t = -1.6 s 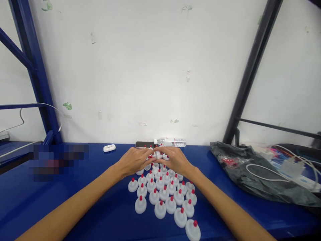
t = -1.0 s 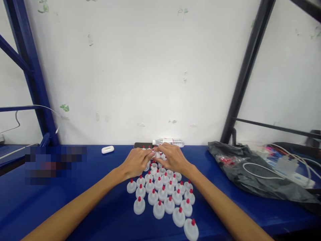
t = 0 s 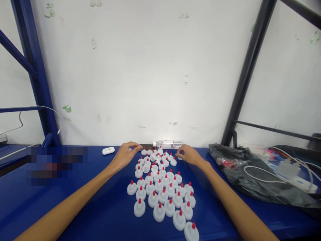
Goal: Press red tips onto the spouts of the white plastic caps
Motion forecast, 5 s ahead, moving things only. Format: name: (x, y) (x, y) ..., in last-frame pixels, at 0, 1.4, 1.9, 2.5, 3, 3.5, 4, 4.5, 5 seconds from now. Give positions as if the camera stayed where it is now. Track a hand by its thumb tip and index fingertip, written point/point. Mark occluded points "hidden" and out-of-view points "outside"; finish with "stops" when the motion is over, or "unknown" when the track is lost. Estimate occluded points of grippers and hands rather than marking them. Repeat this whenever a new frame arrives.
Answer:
left hand: (142, 146)/(143, 149) (157, 160)/(152, 166) (154, 153)/(150, 169) (144, 147)/(146, 157) (140, 157)/(144, 151) (148, 151)/(148, 158) (143, 151)/(143, 160) (143, 151)/(140, 161) (146, 152)/(146, 160)
right hand: (177, 154)/(179, 155) (154, 163)/(154, 162) (155, 161)/(154, 157) (175, 147)/(174, 148) (180, 161)/(181, 161) (172, 147)/(174, 152) (170, 149)/(172, 154) (170, 149)/(172, 155) (167, 147)/(171, 156)

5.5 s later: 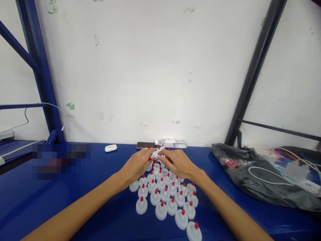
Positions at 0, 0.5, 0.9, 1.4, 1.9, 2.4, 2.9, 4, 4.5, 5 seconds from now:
white plastic spout cap: hidden hidden hidden hidden hidden hidden hidden (164, 154) (178, 150) (191, 161)
left hand: (154, 158)/(158, 151) (148, 160)/(161, 148) (151, 162)/(164, 150) (158, 163)/(159, 151) (158, 163)/(159, 161) (154, 161)/(149, 164) (140, 142)/(139, 149) (158, 165)/(157, 148) (148, 152)/(150, 153) (152, 160)/(152, 161)
right hand: (159, 157)/(159, 159) (159, 159)/(160, 161) (159, 161)/(162, 166) (160, 158)/(163, 163) (160, 159)/(163, 165) (157, 159)/(158, 166) (181, 145)/(181, 148) (159, 159)/(158, 156) (177, 147)/(181, 149) (189, 154)/(193, 155)

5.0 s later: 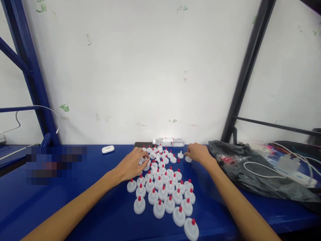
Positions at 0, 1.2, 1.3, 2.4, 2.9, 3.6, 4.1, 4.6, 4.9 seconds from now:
white plastic spout cap: hidden (158, 158) (158, 158) (155, 156) (154, 159) (142, 152) (149, 155) (164, 157) (186, 165)
left hand: (150, 160)/(150, 161) (160, 163)/(159, 150) (160, 163)/(160, 148) (158, 161)/(155, 156) (160, 164)/(160, 162) (146, 148)/(144, 157) (155, 157)/(152, 156) (156, 161)/(156, 157) (152, 163)/(154, 162)
right hand: (186, 153)/(190, 153) (156, 165)/(154, 157) (156, 166)/(155, 157) (157, 154)/(164, 165) (157, 155)/(167, 165) (175, 159)/(188, 159) (171, 147)/(182, 153) (167, 152)/(176, 159) (182, 158)/(192, 163)

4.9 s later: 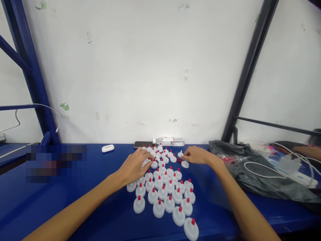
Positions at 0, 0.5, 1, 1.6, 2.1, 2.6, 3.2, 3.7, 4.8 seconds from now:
left hand: (152, 162)/(153, 161) (151, 162)/(154, 162) (152, 160)/(156, 157) (155, 163)/(156, 152) (157, 163)/(153, 159) (155, 157)/(150, 168) (158, 163)/(153, 162) (158, 156)/(148, 169) (158, 166)/(155, 158)
right hand: (182, 157)/(191, 162) (175, 151)/(175, 150) (164, 157)/(164, 157) (157, 156)/(158, 159) (158, 161)/(157, 162) (163, 160)/(156, 163) (164, 159)/(157, 160) (166, 158)/(157, 159) (160, 159)/(161, 161)

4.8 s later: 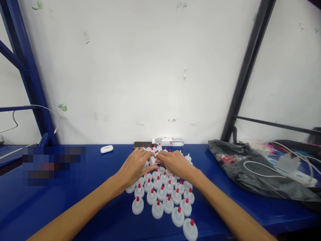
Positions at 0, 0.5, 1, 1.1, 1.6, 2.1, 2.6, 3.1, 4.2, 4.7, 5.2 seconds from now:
white plastic spout cap: hidden hidden hidden hidden hidden hidden hidden hidden (154, 158) (141, 153) (151, 157)
left hand: (157, 166)/(154, 159) (144, 144)/(141, 159) (150, 157)/(149, 153) (152, 159)/(150, 152) (156, 166)/(155, 157) (146, 154)/(149, 154) (147, 158)/(149, 159) (151, 163)/(156, 160) (154, 164)/(157, 155) (144, 148)/(141, 161) (152, 162)/(154, 151)
right hand: (159, 160)/(160, 161) (177, 144)/(172, 146) (165, 159)/(162, 155) (165, 158)/(163, 154) (157, 159)/(160, 166) (187, 162)/(194, 161) (174, 150)/(182, 162) (173, 153)/(172, 152) (158, 159)/(158, 160) (172, 147)/(167, 147) (167, 153)/(166, 153)

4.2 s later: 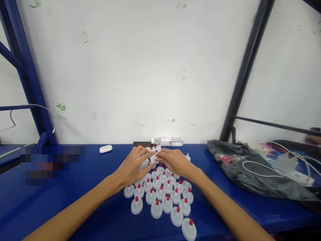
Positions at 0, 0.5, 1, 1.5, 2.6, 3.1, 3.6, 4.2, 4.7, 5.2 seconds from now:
white plastic spout cap: (153, 158) (140, 153) (150, 156) (168, 150) (194, 159) stops
white plastic spout cap: hidden hidden hidden hidden hidden (155, 160) (155, 156) (150, 154) (151, 159) (153, 161)
left hand: (153, 164)/(156, 154) (143, 148)/(140, 161) (151, 161)/(153, 151) (152, 160)/(155, 156) (150, 166)/(153, 165) (151, 158)/(153, 158) (151, 158)/(154, 150) (155, 154)/(157, 149) (157, 163)/(157, 157) (158, 167)/(155, 160)
right hand: (157, 159)/(157, 160) (171, 147)/(167, 147) (166, 153)/(165, 152) (172, 145)/(176, 153) (192, 143)/(194, 147) (174, 141)/(172, 144) (154, 162)/(153, 153) (155, 159)/(153, 153) (156, 159)/(158, 163) (157, 157)/(164, 165)

